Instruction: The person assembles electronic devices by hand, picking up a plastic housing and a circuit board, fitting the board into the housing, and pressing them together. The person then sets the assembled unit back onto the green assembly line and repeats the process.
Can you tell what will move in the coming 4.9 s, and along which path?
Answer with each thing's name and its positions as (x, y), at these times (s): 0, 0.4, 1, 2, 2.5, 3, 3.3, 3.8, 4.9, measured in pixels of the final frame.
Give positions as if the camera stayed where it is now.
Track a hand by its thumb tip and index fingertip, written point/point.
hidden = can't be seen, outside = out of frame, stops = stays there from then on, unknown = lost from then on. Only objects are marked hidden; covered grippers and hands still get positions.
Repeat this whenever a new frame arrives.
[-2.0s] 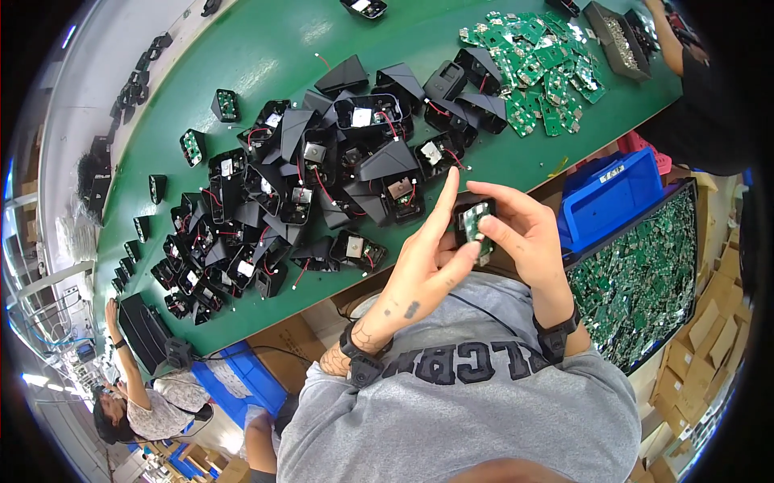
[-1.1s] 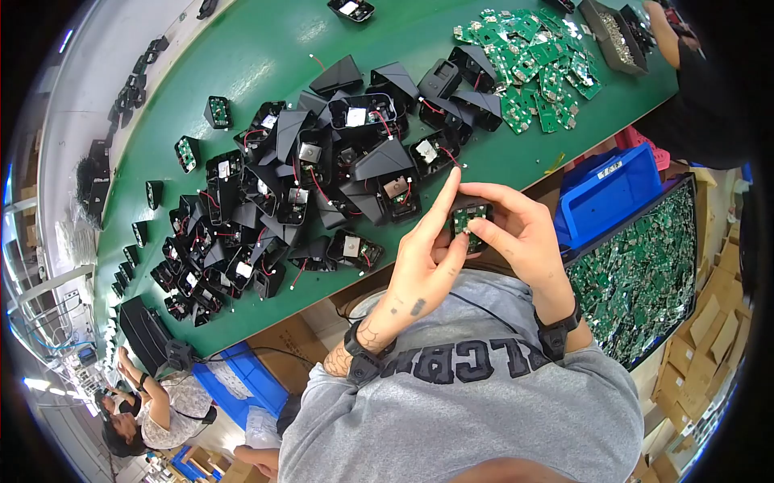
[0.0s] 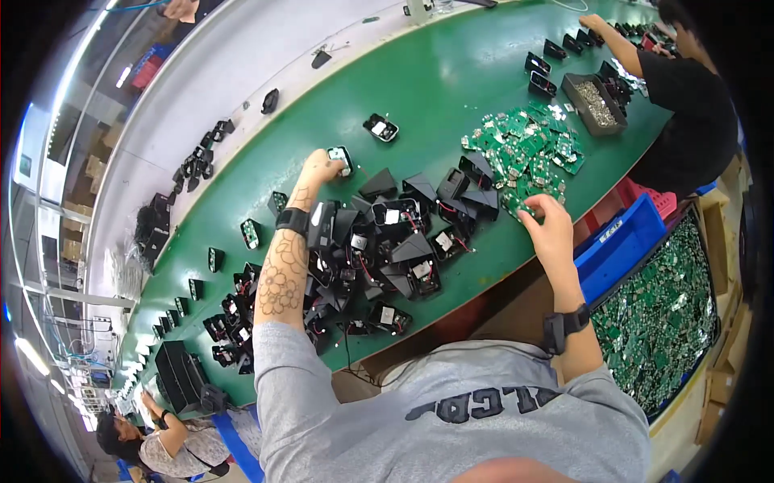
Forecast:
green circuit board: (340, 159) (343, 161) (354, 168) stops
black plastic housing: (381, 128) (393, 130) (451, 253) (468, 260) (460, 256) (459, 256) (456, 254) (464, 266) (465, 268)
green circuit board: (522, 208) (545, 203) (501, 258) (497, 289) (481, 269) (479, 265) (481, 264) hidden hidden
left hand: (343, 160)/(330, 160) (392, 130)/(377, 121) (459, 264)/(451, 237) (470, 267)/(475, 243) (482, 278)/(462, 237) (481, 279)/(454, 236) (473, 280)/(463, 240) (461, 290)/(478, 256) (461, 288)/(479, 259)
right hand: (524, 213)/(531, 206) (543, 198)/(547, 198) (509, 260)/(499, 255) (508, 270)/(503, 258) (507, 276)/(507, 251) (496, 281)/(497, 271) (486, 286)/(484, 283) (479, 293)/(478, 294) (479, 289)/(475, 292)

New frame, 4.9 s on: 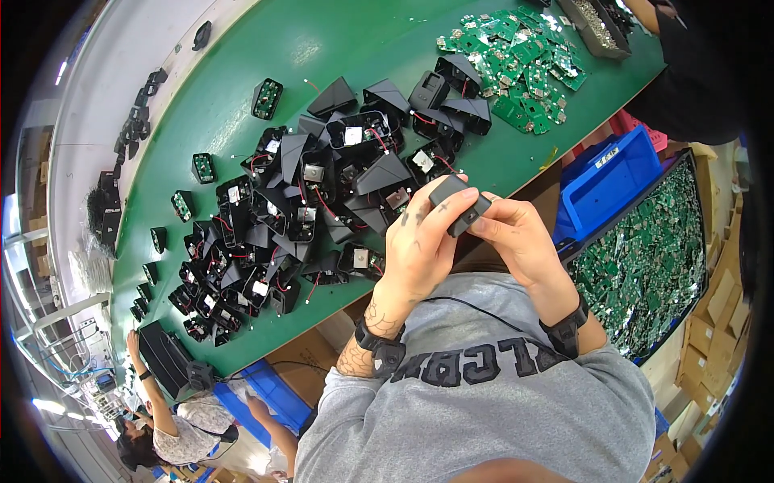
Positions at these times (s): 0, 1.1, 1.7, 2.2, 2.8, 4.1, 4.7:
black plastic housing: (458, 204) (462, 221) (454, 207) (455, 217) (462, 213) (267, 98) (253, 103)
green circuit board: hidden hidden (474, 209) (480, 216) (464, 214) (269, 98) (253, 103)
left hand: (449, 222)/(474, 189) (451, 233)/(473, 203) (470, 225)/(433, 159) (464, 230)/(460, 178) (469, 230)/(449, 170) (271, 96)/(257, 78) (466, 250)/(472, 214)
right hand: (472, 225)/(466, 227) (476, 226)/(475, 223) (485, 210)/(487, 208) (498, 205)/(491, 207) (480, 214)/(488, 202) (521, 124)/(527, 117) (481, 126)/(484, 97)

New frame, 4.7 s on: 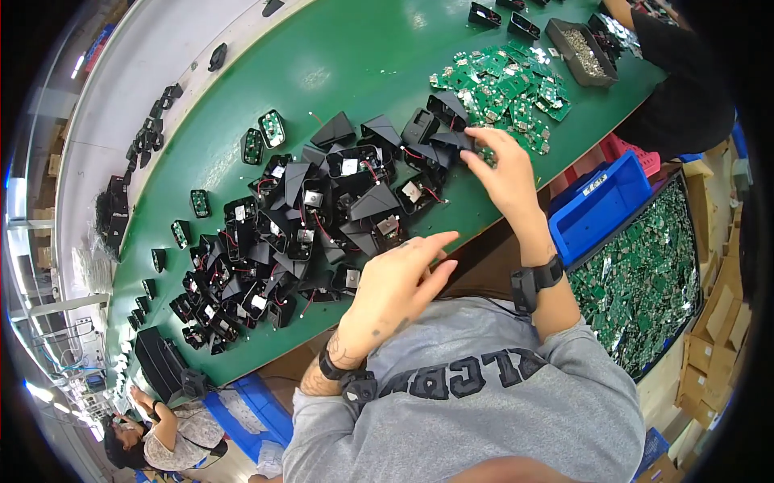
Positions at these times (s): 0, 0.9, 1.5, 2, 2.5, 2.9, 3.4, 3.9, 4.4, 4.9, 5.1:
black plastic housing: (426, 157) (412, 242) (407, 237) (413, 238) (409, 243) (406, 242) (405, 245) (402, 252) (410, 265) (423, 273) (427, 269)
green circuit board: (486, 155) (497, 167) (488, 210) (462, 236) (436, 245) (432, 238) (430, 239) (431, 236) (437, 239) (449, 246) (450, 247)
left hand: (448, 273)/(454, 239) (390, 247)/(400, 205) (393, 245)/(384, 204) (412, 249)/(389, 206) (433, 251)/(402, 213) (428, 245)/(399, 214) (430, 247)/(399, 218) (422, 246)/(387, 223) (430, 254)/(399, 239) (435, 262)/(415, 247) (437, 263)/(428, 243)
right hand: (467, 158)/(470, 131) (507, 185)/(512, 169) (491, 213)/(473, 209) (468, 236)/(456, 233) (459, 255)/(451, 241) (455, 258)/(455, 243) (452, 255)/(457, 245) (443, 258)/(443, 251) (444, 256)/(445, 253) (450, 263)/(457, 259) (444, 263)/(452, 259)

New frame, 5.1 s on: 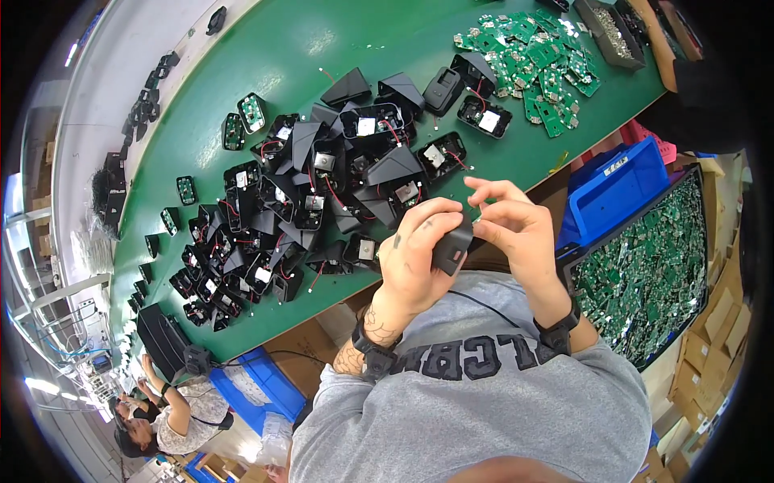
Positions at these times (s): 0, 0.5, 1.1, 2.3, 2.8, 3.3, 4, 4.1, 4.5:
black plastic housing: (452, 245) (449, 244) (458, 224) (469, 214) (471, 217) (278, 69) (271, 88) stops
green circuit board: (477, 221) (480, 223) (486, 220) (469, 214) (471, 215) (283, 69) (271, 88) stops
black plastic housing: (485, 116) (485, 116) (485, 116) (485, 116) (485, 116) (485, 116) (491, 120) (492, 120) (485, 195)
green circuit board: hidden hidden hidden hidden hidden (551, 117) (550, 136) (551, 137) (515, 172)
left hand: (461, 237)/(456, 216) (471, 237)/(449, 206) (480, 251)/(453, 196) (475, 240)/(444, 166) (465, 228)/(454, 176) (285, 91)/(275, 61) (474, 144)/(488, 111) (474, 144)/(489, 108) (499, 226)/(485, 154)
right hand: (469, 237)/(478, 234) (482, 235)/(489, 213) (492, 225)/(493, 213) (473, 212)/(464, 173) (469, 216)/(466, 179) (551, 123)/(561, 114) (556, 144)/(558, 120) (557, 146)/(558, 122) (527, 180)/(522, 145)

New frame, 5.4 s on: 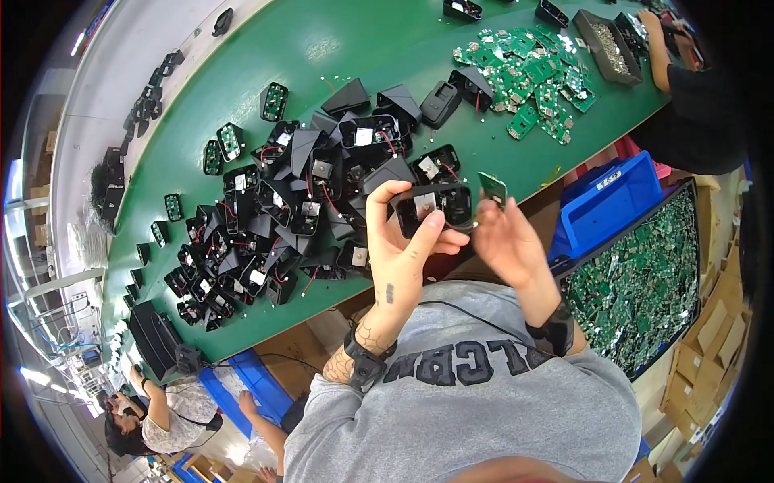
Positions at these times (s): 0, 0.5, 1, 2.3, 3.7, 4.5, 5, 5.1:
black plastic housing: (433, 210) (432, 207) (448, 202) (449, 217) (446, 210) (441, 217) stops
green circuit board: (492, 190) (470, 198) (462, 208) (456, 214) (454, 208) (458, 211) stops
left hand: (436, 219)/(405, 183) (447, 221)/(407, 193) (449, 214)/(421, 178) (455, 220)/(442, 189) (447, 214)/(432, 185) (449, 223)/(439, 191) (450, 226)/(445, 192) (451, 227)/(447, 193)
right hand: (511, 200)/(478, 190) (487, 205)/(455, 206) (470, 229)/(478, 197) (469, 226)/(477, 218) (476, 224)/(474, 213) (471, 229)/(476, 217) stops

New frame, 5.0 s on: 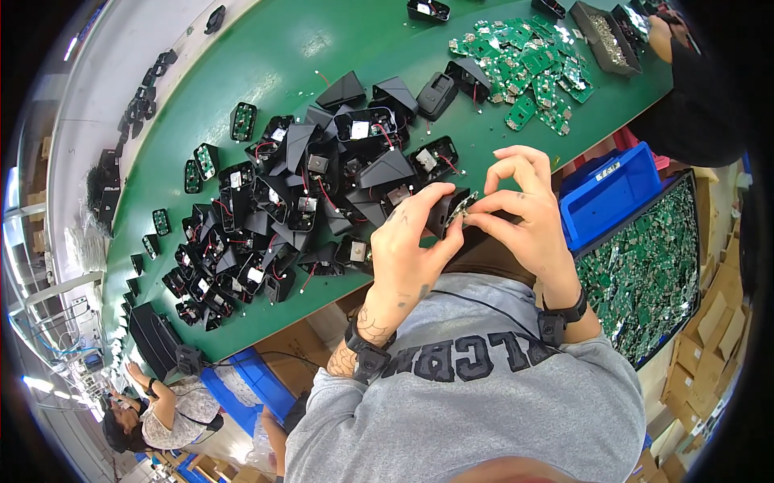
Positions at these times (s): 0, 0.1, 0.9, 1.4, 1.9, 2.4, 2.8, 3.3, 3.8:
black plastic housing: (445, 213) (445, 213) (446, 214) (452, 214) (455, 214) (464, 214) (467, 215) (391, 170) (289, 80)
green circuit board: (461, 208) (461, 207) (460, 213) (473, 210) (468, 217) (465, 215) (467, 214) (394, 170) (294, 83)
green circuit board: (520, 112) (520, 112) (520, 112) (520, 112) (520, 112) (520, 112) (520, 112) (520, 112) (515, 130)
left hand: (452, 219)/(446, 185) (453, 220)/(448, 186) (454, 224)/(449, 185) (465, 229)/(455, 180) (460, 231)/(449, 165) (471, 231)/(452, 170) (473, 230)/(456, 174) (396, 180)/(391, 134) (304, 64)/(286, 59)
right hand: (476, 224)/(482, 211) (477, 225)/(483, 212) (473, 222)/(474, 204) (487, 202)/(485, 198) (480, 213)/(481, 202) (478, 211)/(481, 180) (472, 216)/(461, 177) (516, 145)/(516, 125) (531, 145)/(535, 118)

